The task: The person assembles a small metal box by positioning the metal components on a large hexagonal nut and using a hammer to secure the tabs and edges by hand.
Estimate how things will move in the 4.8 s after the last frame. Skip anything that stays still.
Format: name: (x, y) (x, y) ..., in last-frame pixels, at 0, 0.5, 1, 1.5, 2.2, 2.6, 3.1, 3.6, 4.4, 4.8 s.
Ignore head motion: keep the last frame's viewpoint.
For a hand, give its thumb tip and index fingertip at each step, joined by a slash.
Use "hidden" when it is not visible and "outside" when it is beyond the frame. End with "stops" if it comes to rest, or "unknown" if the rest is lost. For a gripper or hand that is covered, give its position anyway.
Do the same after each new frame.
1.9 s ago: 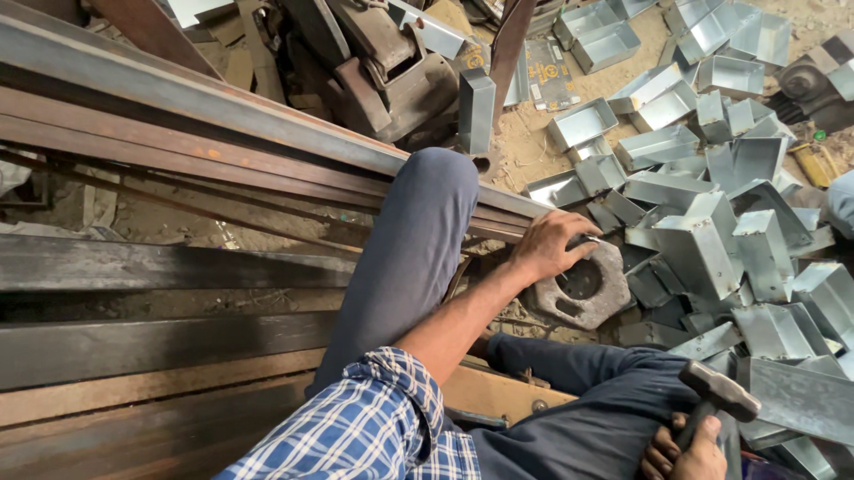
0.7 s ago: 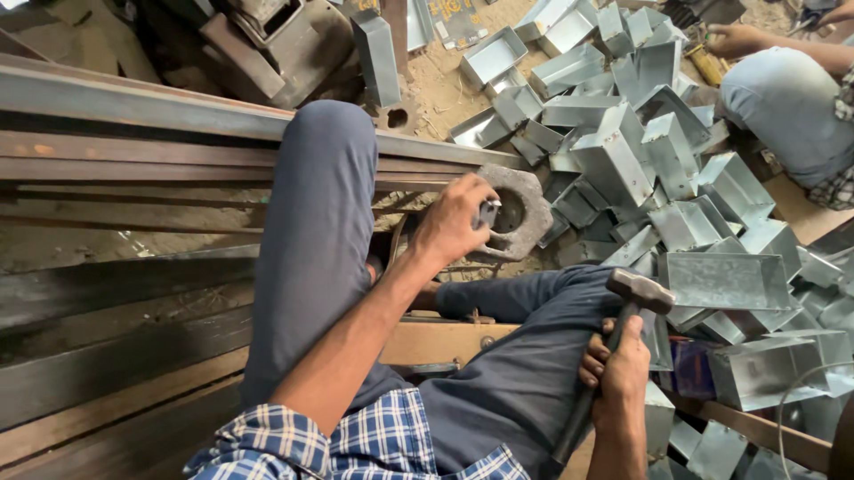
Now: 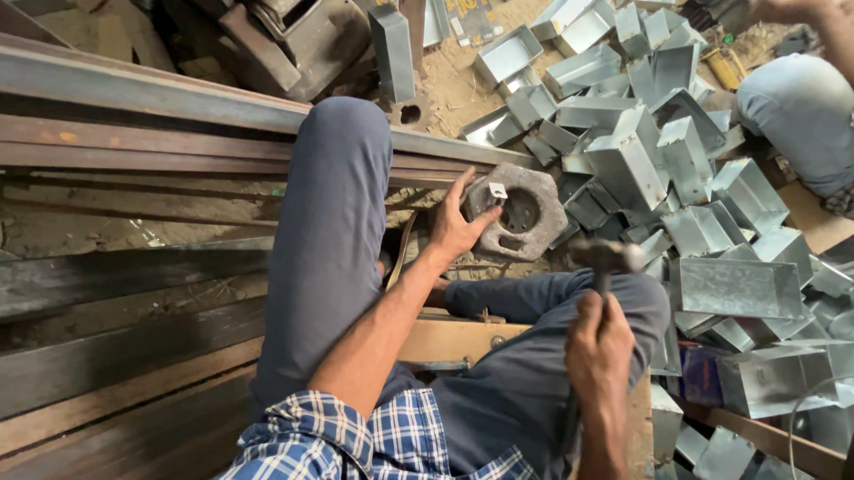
small sledge hammer: (602, 277) (511, 197) (549, 182) (517, 196) (552, 179) (556, 171) (512, 189) (599, 272) (588, 270) (587, 268)
small metal latch piece: (492, 195) (480, 190) (482, 187) (483, 187) (487, 187) (484, 185) (488, 196) (512, 189) (509, 224) (507, 240)
left hand: (499, 209)/(474, 168) (490, 204)/(478, 177) (493, 204)/(475, 175) (492, 204)/(476, 174) (497, 204)/(483, 176) (494, 202)/(481, 174) (499, 210)/(483, 180) (519, 196)/(510, 161) (518, 269)/(516, 234) (508, 251)/(513, 243)
right hand: (590, 291)/(581, 311) (499, 213)/(508, 228) (526, 206)/(532, 216) (505, 206)/(516, 196) (530, 209)/(535, 221) (532, 206)/(557, 196) (496, 201)/(507, 210) (601, 276)/(578, 296) (591, 274)/(568, 284) (590, 272)/(568, 281)

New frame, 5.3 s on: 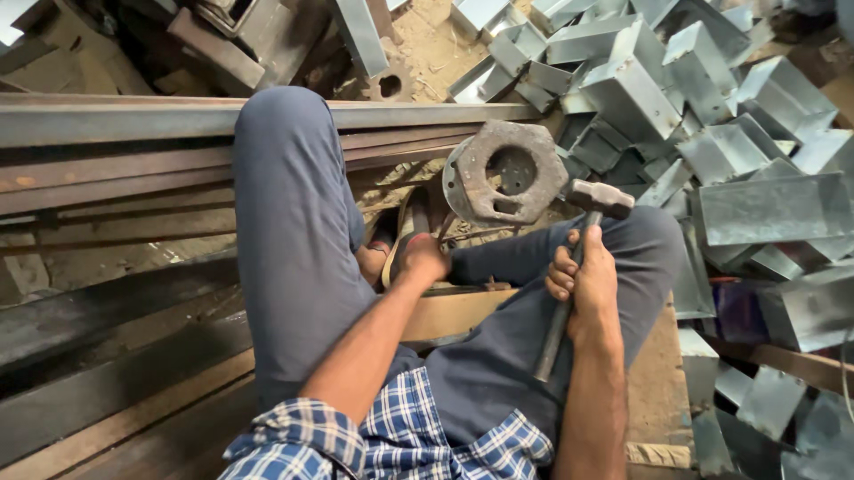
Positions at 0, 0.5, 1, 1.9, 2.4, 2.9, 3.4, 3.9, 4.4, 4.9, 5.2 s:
small sledge hammer: (591, 221) (598, 207) (604, 214) (598, 225) (609, 228) (574, 240) (576, 240) (574, 242) (567, 247) (576, 237) (569, 238)
left hand: (440, 257)/(433, 248) (448, 246)/(448, 246) (471, 246)/(468, 249) (489, 230)/(482, 234) (491, 239)/(481, 232) (479, 196)/(483, 204) (499, 243)/(488, 237) (494, 248)/(497, 219) (488, 245)/(494, 213) (490, 225)/(501, 227) (499, 226)/(502, 200)
right hand: (596, 226)/(572, 241) (605, 218)/(579, 234) (610, 225)/(583, 240) (605, 237)/(577, 248) (614, 235)/(591, 247) (581, 244)/(560, 262) (580, 241)/(559, 257) (580, 247)/(557, 260) (570, 251)/(549, 264) (579, 243)/(556, 255) (574, 243)/(553, 257)

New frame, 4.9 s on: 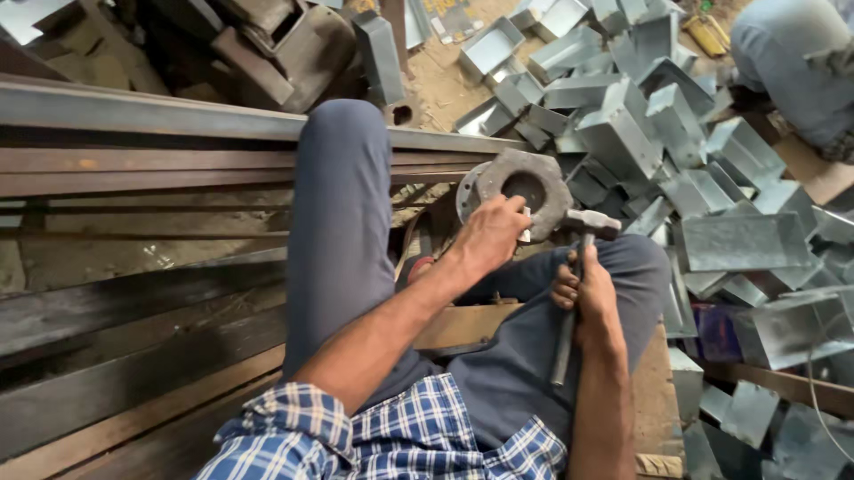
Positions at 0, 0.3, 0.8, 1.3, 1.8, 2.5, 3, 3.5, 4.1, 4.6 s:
small metal latch piece: (526, 227) (519, 226) (516, 215) (518, 231) (506, 233) stops
steel punch rod: hidden hidden (488, 211) (486, 244) (492, 253) (467, 325) (517, 197) (521, 194) (515, 193) (524, 206)
left hand: (511, 227)/(521, 229) (522, 226)/(525, 202) (506, 218)/(504, 211) (514, 236)/(509, 237) (514, 252)/(500, 256) (452, 337)/(455, 325) (523, 186)/(529, 182) (526, 204)/(518, 186) (526, 206)/(510, 180) (532, 221)/(523, 197)

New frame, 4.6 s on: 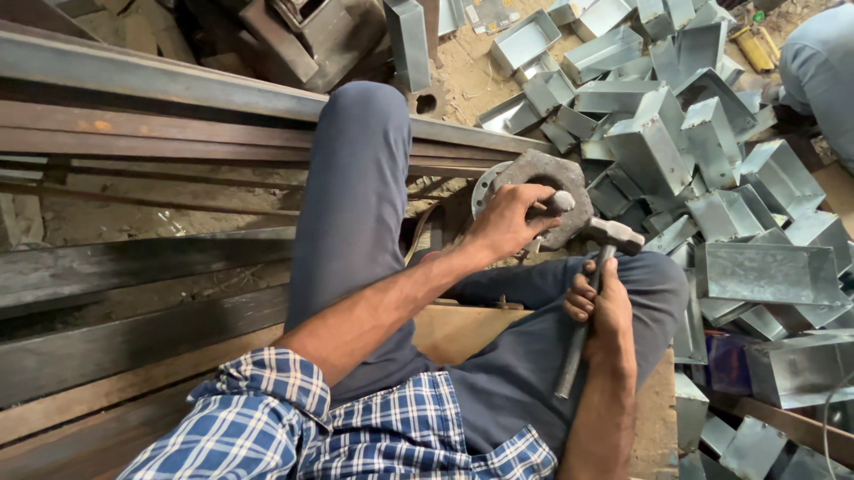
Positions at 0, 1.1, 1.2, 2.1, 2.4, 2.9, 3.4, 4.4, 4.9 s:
small sledge hammer: (607, 252) (632, 214) (625, 228) (612, 205) (621, 209) (599, 205) (598, 203) (603, 205) (607, 207)
steel punch rod: (554, 207) (499, 148) (483, 126) (472, 169) stops
left hand: (560, 223)/(554, 197) (518, 152)/(522, 158) (490, 124)/(506, 144) (476, 169)/(473, 186) (475, 168)/(476, 173) (477, 171)/(475, 178) (478, 171)/(476, 178) stops
right hand: (614, 259)/(591, 271) (607, 219)/(599, 219) (597, 222)/(596, 219) (577, 228)/(578, 213) (584, 224)/(600, 212) (572, 224)/(579, 216) (572, 222)/(577, 214) (573, 228)/(580, 215) (576, 230)/(585, 219)

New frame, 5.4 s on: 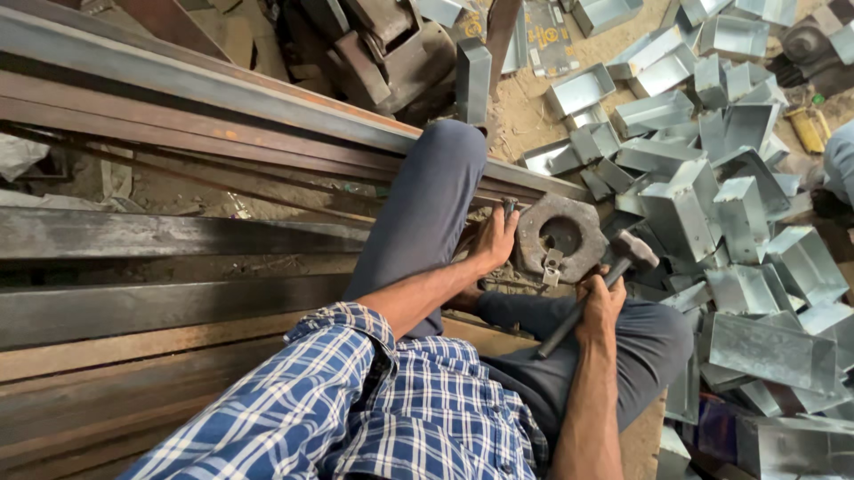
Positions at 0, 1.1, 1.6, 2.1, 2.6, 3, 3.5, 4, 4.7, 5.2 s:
steel punch rod: (507, 211) (505, 212) (504, 211) (503, 213) (502, 213) (506, 211) (503, 211) (503, 214) (540, 198) (554, 244)
left hand: (515, 214)/(506, 211) (513, 213)/(509, 216) (512, 213)/(509, 211) (510, 214)/(508, 214) (510, 216)/(507, 212) (514, 214)/(512, 216) (512, 211)/(509, 209) (511, 214)/(504, 213) (556, 210)/(551, 193) (563, 264)/(568, 242)

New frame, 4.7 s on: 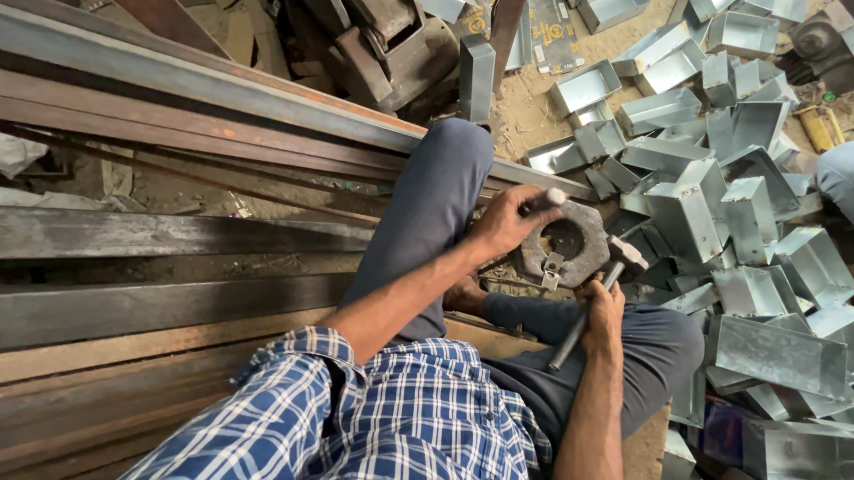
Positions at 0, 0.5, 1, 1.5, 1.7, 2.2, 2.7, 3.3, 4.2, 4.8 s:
small sledge hammer: (614, 271) (614, 273) (614, 271) (613, 278) (614, 281) (610, 276) (632, 276) (622, 305) (611, 298) (595, 283)
steel punch rod: (542, 203) (556, 250) (556, 246) (569, 247) (563, 240) (568, 257) (574, 263) (573, 260) (570, 261) (564, 259)
left hand: (558, 215)/(553, 198) (565, 270)/(570, 249) (568, 268)/(565, 236) (578, 265)/(573, 234) (574, 260)/(569, 240) (576, 273)/(575, 254) (573, 280)/(580, 257) (571, 276)/(584, 255) (563, 275)/(580, 254) (571, 272)/(584, 252)
right hand: (586, 288)/(595, 284) (585, 290)/(593, 286) (586, 284)/(591, 283) (586, 295)/(592, 289) (586, 293)/(589, 290) (582, 290)/(587, 285) (605, 277)/(604, 280) (608, 318)/(606, 321) (600, 312)/(596, 326) (586, 296)/(583, 313)

